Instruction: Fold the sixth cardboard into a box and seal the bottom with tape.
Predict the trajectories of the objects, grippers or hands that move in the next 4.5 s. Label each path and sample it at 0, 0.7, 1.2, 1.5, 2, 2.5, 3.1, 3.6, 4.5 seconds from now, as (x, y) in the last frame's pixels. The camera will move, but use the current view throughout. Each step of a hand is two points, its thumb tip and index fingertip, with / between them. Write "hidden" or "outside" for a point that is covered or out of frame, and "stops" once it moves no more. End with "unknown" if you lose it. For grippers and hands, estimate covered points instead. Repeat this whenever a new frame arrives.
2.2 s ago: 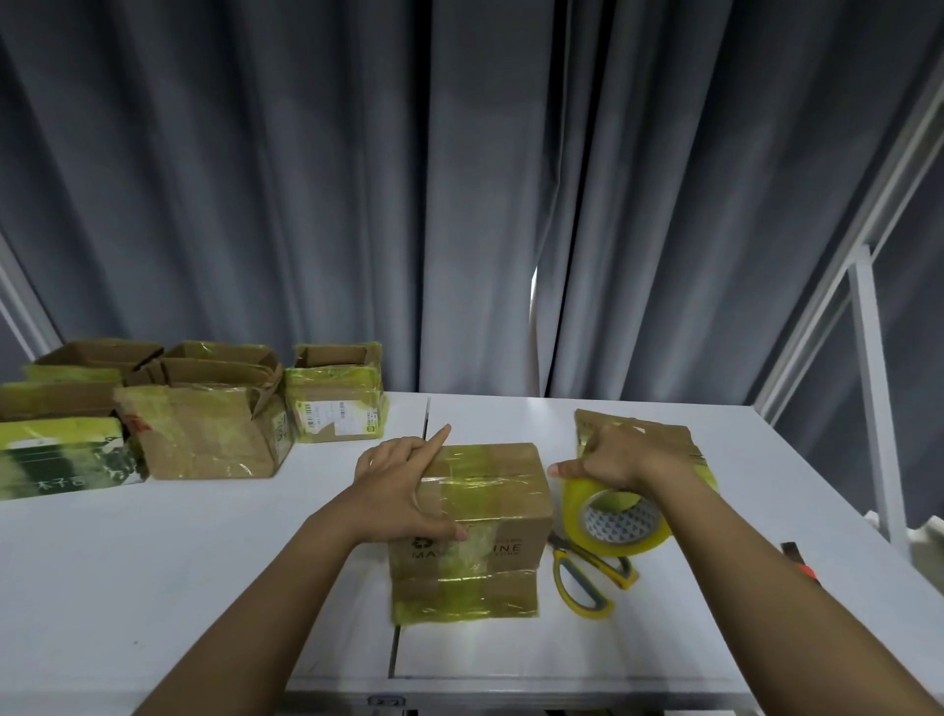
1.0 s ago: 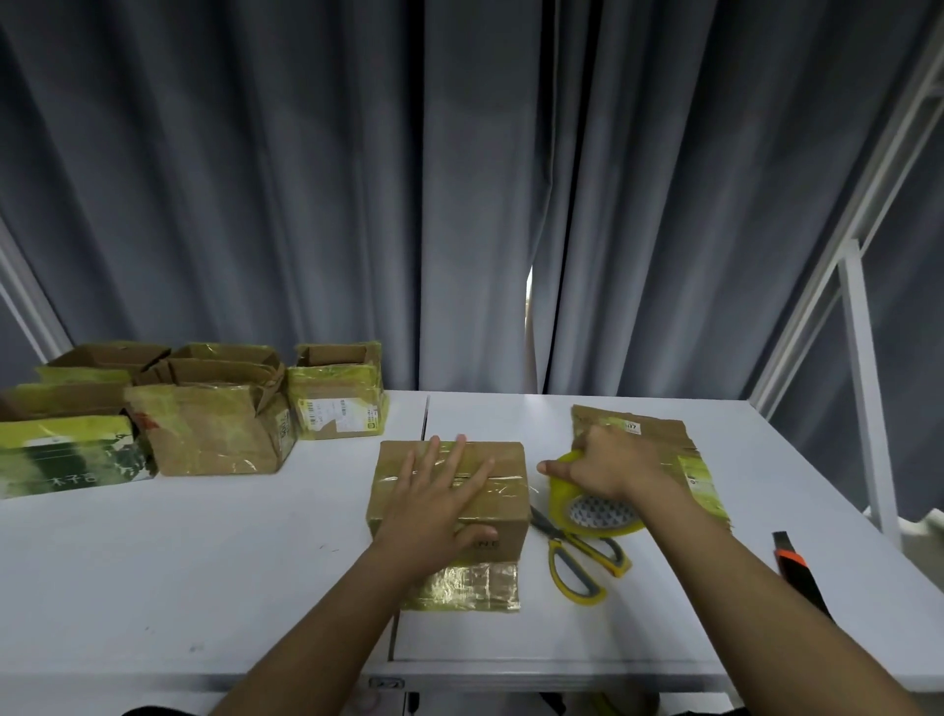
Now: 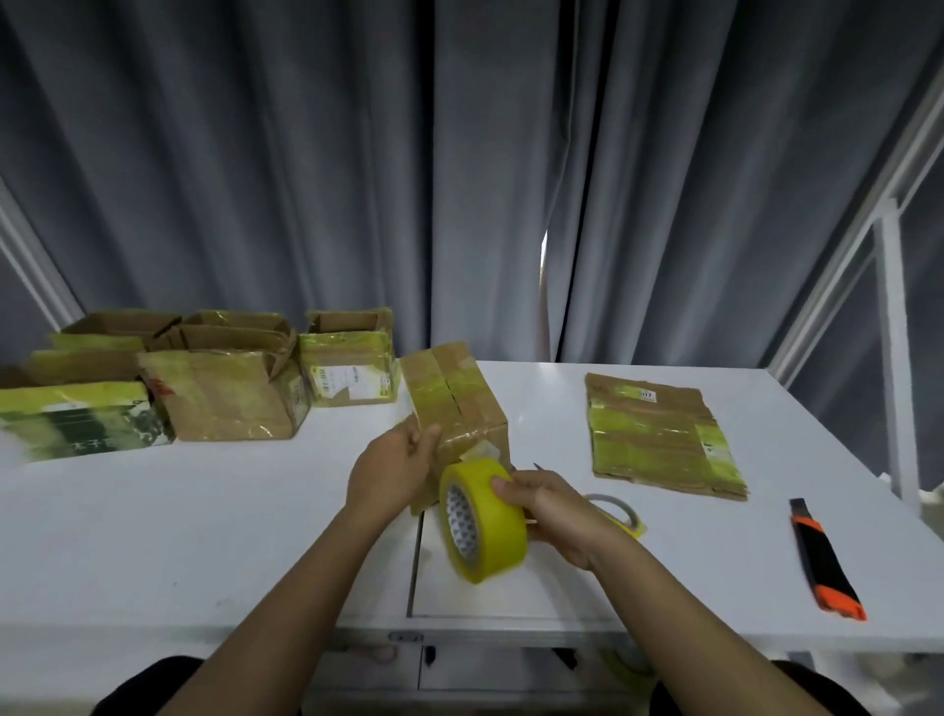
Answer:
cardboard box with blue-white label: (454, 410) (450, 407) (443, 410) (442, 409) (453, 396) (457, 390) (443, 387) (435, 386) (441, 398)
yellow tape roll: (481, 518) (443, 520) (460, 518) (458, 512) stops
left hand: (435, 421)/(419, 452) (453, 460)/(448, 492) (456, 492)/(467, 500) (465, 478)/(468, 489) (467, 464)/(439, 453) (466, 485)/(448, 383) (447, 392)/(433, 351) (447, 400)/(449, 370) (449, 430)/(447, 378)
right hand: (486, 478)/(477, 491) (485, 455)/(457, 396) (485, 450)/(462, 399) (477, 440)/(462, 392) (476, 417)/(466, 369) (478, 423)/(473, 375) (479, 417)/(469, 374) (456, 405)/(460, 374) (515, 438)/(502, 421)

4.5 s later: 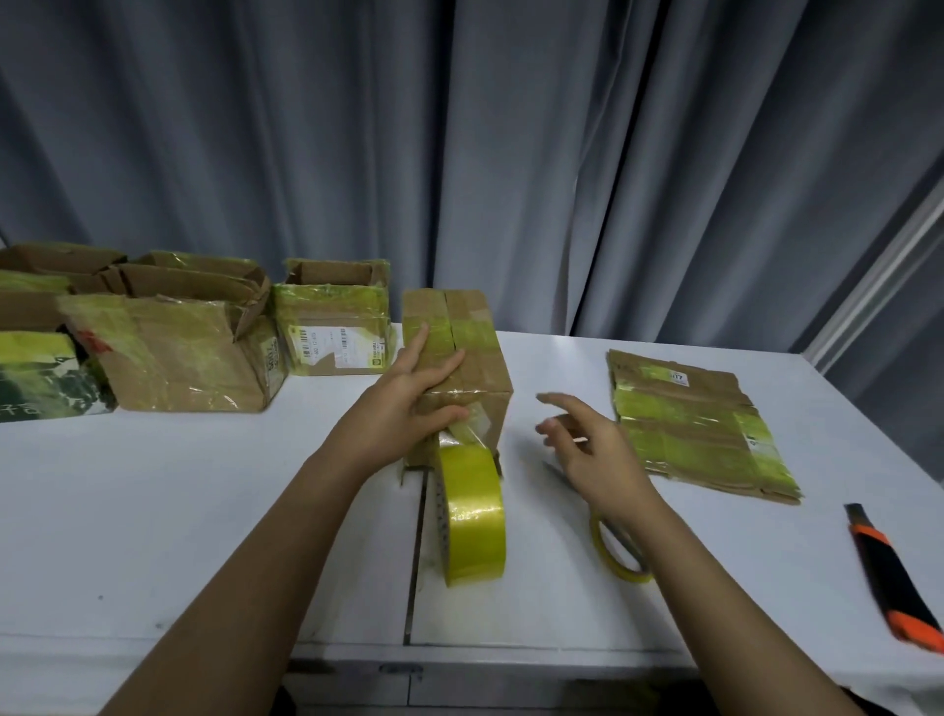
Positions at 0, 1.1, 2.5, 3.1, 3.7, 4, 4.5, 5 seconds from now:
cardboard box with blue-white label: (457, 369) (415, 352) (418, 411) (415, 406) (420, 400) (392, 386) (410, 385) (456, 388)
yellow tape roll: (469, 512) (465, 495) (554, 497) stops
yellow-handled scissors: (612, 543) (521, 481) (540, 498) (514, 499) (505, 507) (539, 508) (635, 506) (635, 527)
left hand: (466, 410)/(465, 345) (441, 388)/(418, 330) (430, 482)/(413, 413) (426, 475)/(414, 407) (432, 476)/(427, 407) (414, 457)/(398, 390) (431, 443)/(394, 378) (457, 444)/(421, 386)
right hand: (546, 424)/(530, 401) (464, 502)/(506, 483) (537, 506)/(566, 490) (532, 487)/(534, 435) (521, 471)/(517, 457) (539, 503)/(564, 461) (636, 503)/(654, 493) (479, 423)/(481, 421)

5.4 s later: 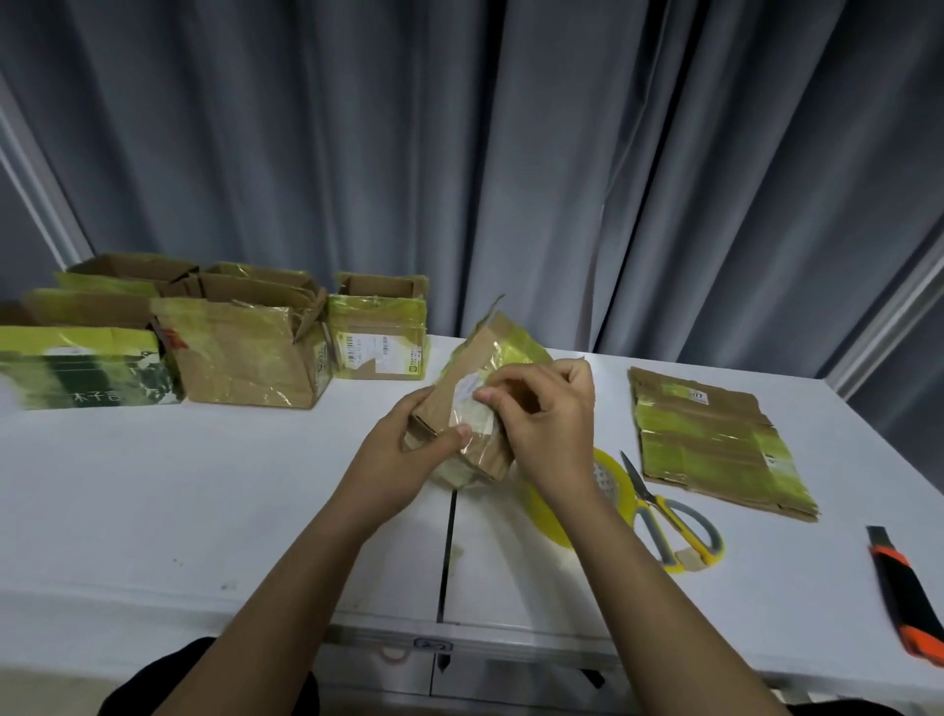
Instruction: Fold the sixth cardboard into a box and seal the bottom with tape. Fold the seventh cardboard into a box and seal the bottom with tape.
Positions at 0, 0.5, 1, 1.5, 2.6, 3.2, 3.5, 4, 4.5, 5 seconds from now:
cardboard box with blue-white label: (479, 393) (457, 389) (429, 342) (434, 367) (453, 365) (510, 331) (524, 337) (487, 322) stops
left hand: (465, 426)/(453, 388) (447, 409)/(435, 371) (459, 416)/(410, 353) (371, 383)/(389, 382) (403, 362)/(389, 349) (453, 384)/(442, 336) (475, 360)/(479, 352) (479, 371)/(470, 350) (582, 450)/(587, 431) (639, 490)/(650, 484)
right hand: (478, 386)/(488, 371) (449, 365)/(473, 317) (463, 373)/(493, 334) (519, 392)/(521, 361) (520, 366)/(527, 356) (552, 356)/(572, 363) (553, 373)/(569, 357) (535, 371)/(552, 348) (690, 465)/(676, 447) (705, 465)/(711, 460)

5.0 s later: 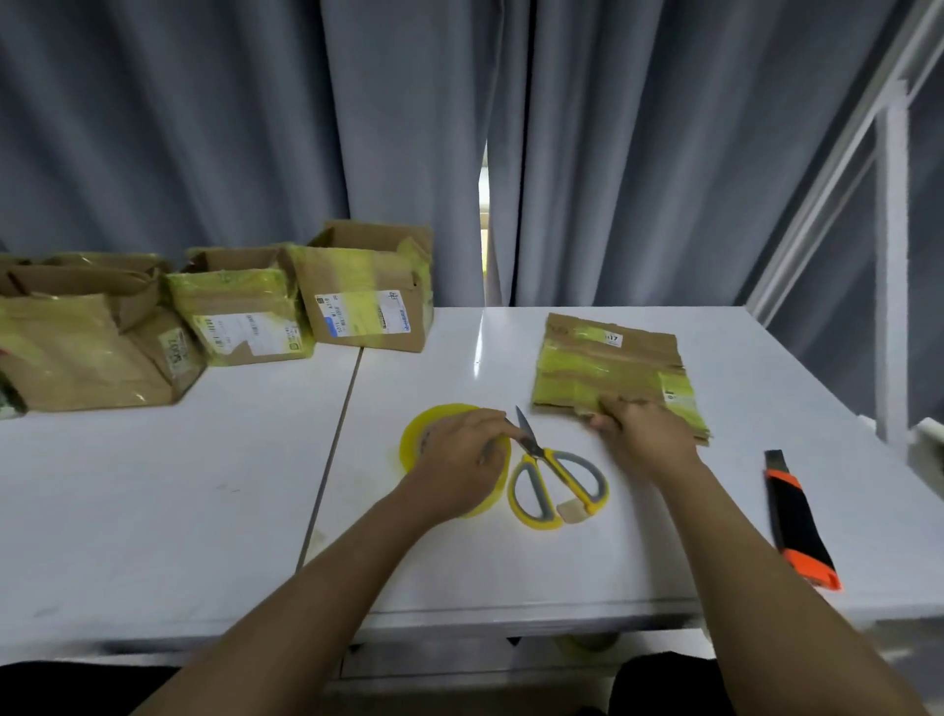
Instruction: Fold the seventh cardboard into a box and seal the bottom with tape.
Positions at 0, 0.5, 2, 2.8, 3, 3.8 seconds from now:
cardboard box with yellow-green tape patches: (615, 373) (469, 291) (236, 420) (225, 415) stops
left hand: (501, 447)/(519, 439) (375, 324)/(331, 276) (123, 384)/(84, 310) (131, 395)/(98, 316) (120, 397)/(103, 316) (128, 394)/(164, 409)
right hand: (595, 410)/(607, 404) (571, 299)/(549, 301) (265, 429)/(318, 340) (277, 408)/(277, 361) (256, 418)/(281, 372) (270, 335)/(275, 324)

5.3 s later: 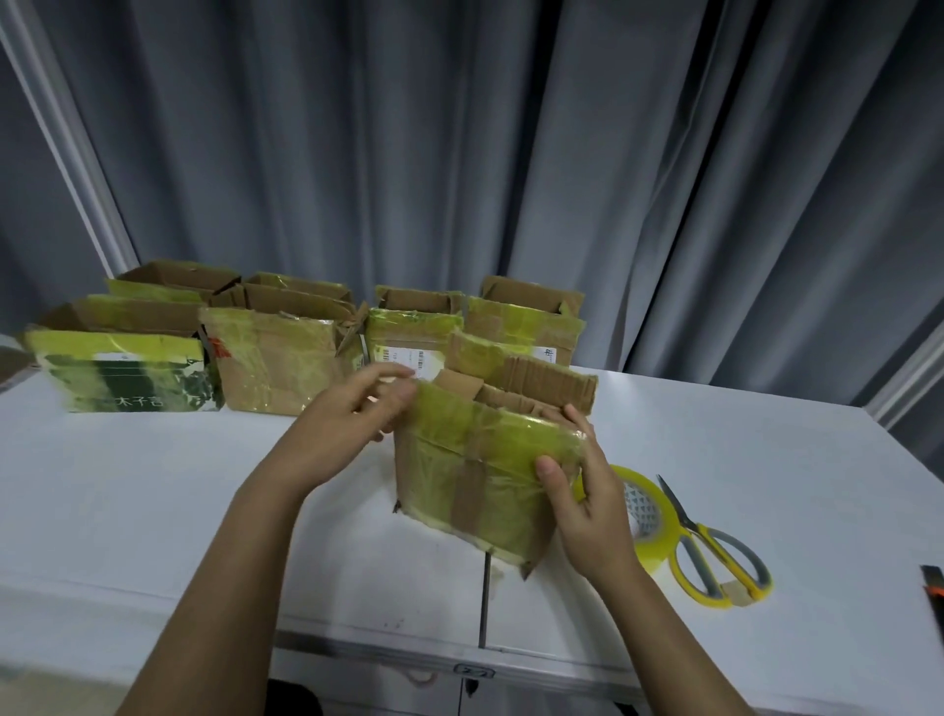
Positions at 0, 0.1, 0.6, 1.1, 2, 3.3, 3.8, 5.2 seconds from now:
cardboard box with yellow-green tape patches: (490, 455) (490, 453) (484, 467) (480, 473) (463, 451) (497, 456) (478, 455) (478, 455)
yellow tape roll: (637, 517) (637, 517) (637, 517) (637, 517) (637, 517) (672, 493) (895, 506) outside
left hand: (412, 379)/(419, 384) (434, 397)/(420, 376) (435, 402)/(425, 353) (447, 384)/(436, 380) (400, 367)/(400, 364) (503, 376)/(501, 361) (638, 420)/(681, 413) (753, 450)/(723, 456)
right hand: (543, 448)/(542, 409) (547, 446)/(562, 399) (543, 451)/(552, 423) (530, 440)/(524, 440) (513, 379)/(532, 365) (627, 517)/(642, 455) (691, 508)/(700, 447) (696, 491)/(707, 488)

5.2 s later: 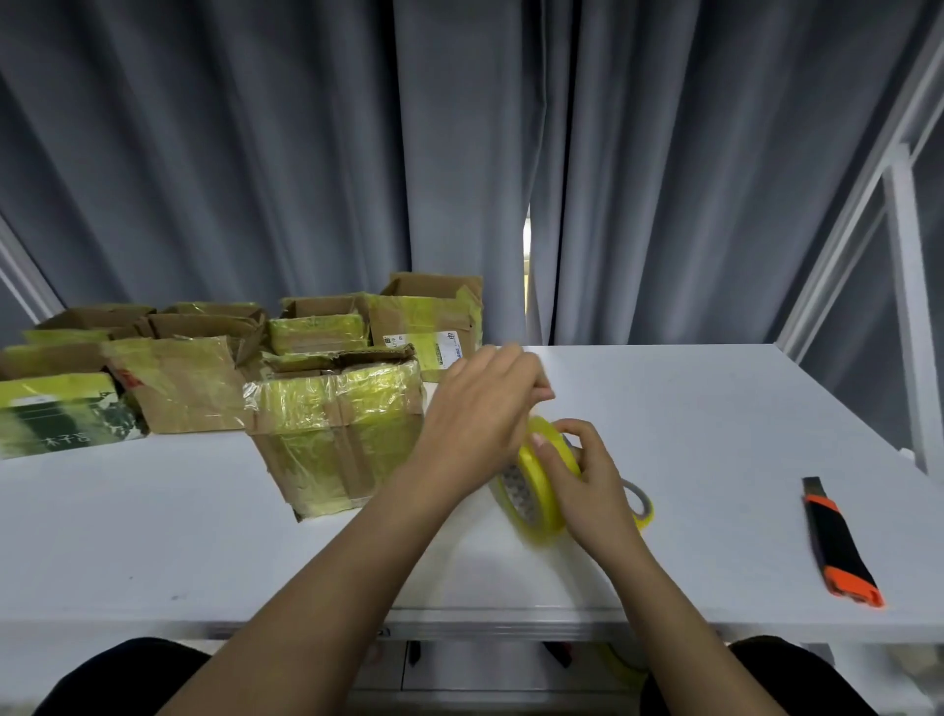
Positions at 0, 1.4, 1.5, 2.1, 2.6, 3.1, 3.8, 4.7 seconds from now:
yellow tape roll: (533, 477) (429, 356) (404, 342) (364, 329) (369, 327) (379, 325) (369, 319) (359, 332)
left hand: (544, 388)/(531, 398) (243, 330)/(224, 302) (262, 358)/(214, 303) (286, 398)/(252, 336) (296, 403)/(261, 339) (296, 404)/(254, 338) (294, 402)/(225, 345) (220, 379)/(237, 393)
right hand: (533, 435)/(546, 432) (363, 312)/(380, 302) (330, 299)/(350, 292) (302, 314)/(312, 313) (305, 319)/(313, 318) (311, 295)/(327, 295) (302, 297)/(338, 289) (293, 314)/(318, 301)

